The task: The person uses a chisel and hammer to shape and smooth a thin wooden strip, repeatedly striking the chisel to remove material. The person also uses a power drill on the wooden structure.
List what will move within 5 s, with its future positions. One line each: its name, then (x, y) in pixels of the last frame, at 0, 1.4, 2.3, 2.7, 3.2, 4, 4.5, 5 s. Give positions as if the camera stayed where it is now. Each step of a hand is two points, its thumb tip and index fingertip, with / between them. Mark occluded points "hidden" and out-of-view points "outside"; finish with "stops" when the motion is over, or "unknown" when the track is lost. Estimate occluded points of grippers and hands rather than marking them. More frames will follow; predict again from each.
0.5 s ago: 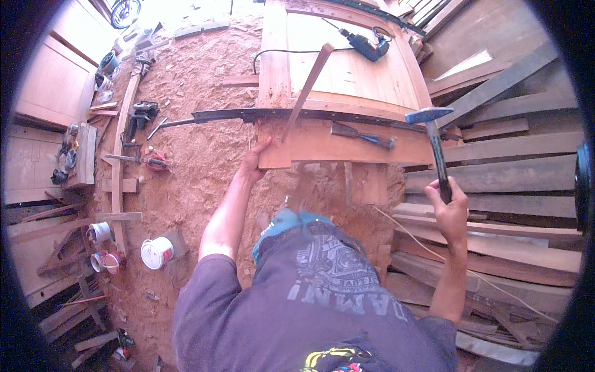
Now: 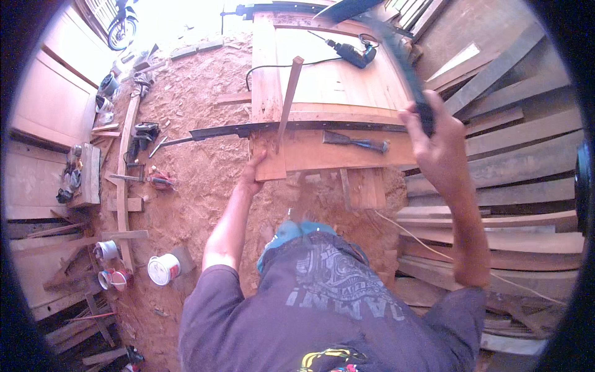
hammer with a dark handle: (390, 58) (363, 62) (373, 126) (376, 149) (396, 169) (422, 183) (408, 273) (306, 234)
wide metal chisel: (355, 142) (355, 142) (355, 142) (355, 142) (321, 171) (307, 159) (303, 174) (291, 172)
left hand: (264, 152)/(269, 152) (261, 153)/(267, 154) (247, 162)/(248, 163) (306, 202)/(303, 192) (338, 182)/(338, 177) (328, 159)/(327, 156) (317, 186)/(323, 177) (304, 194)/(309, 188)
right hand: (409, 113)/(417, 112) (422, 102)/(427, 94) (379, 148)/(380, 134) (374, 171)/(373, 161) (375, 192)/(372, 194) (398, 196)/(389, 199) (368, 258)/(358, 254) (300, 249)/(304, 247)

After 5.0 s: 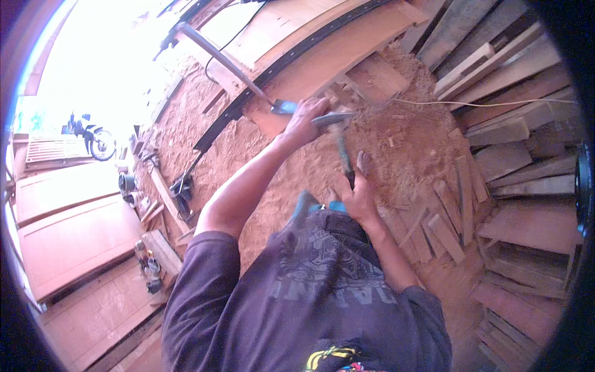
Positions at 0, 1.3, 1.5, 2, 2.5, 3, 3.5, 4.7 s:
hammer with a dark handle: (343, 151) (371, 43) (364, 45) stops
wide metal chisel: (299, 112) (207, 185) (250, 212) (334, 107) (325, 108) (312, 113) (318, 115) (481, 93)
thin wooden strip: (226, 61) (198, 157) (231, 200) (312, 124) (301, 202) (301, 221) (307, 230) (438, 113)
left hand: (325, 121)/(324, 113) (219, 150)/(200, 163) (252, 183)/(242, 198) (366, 128)/(362, 118) (315, 198)/(308, 206) (314, 212)/(313, 222) (313, 218)/(317, 229) (390, 126)/(384, 116)
right hand: (354, 171)/(359, 168) (367, 47)/(363, 56) (361, 58)/(369, 72) (329, 111)/(331, 122) (345, 121)/(329, 105) (336, 120)/(322, 113) (333, 119)/(320, 112) (452, 104)/(455, 106)

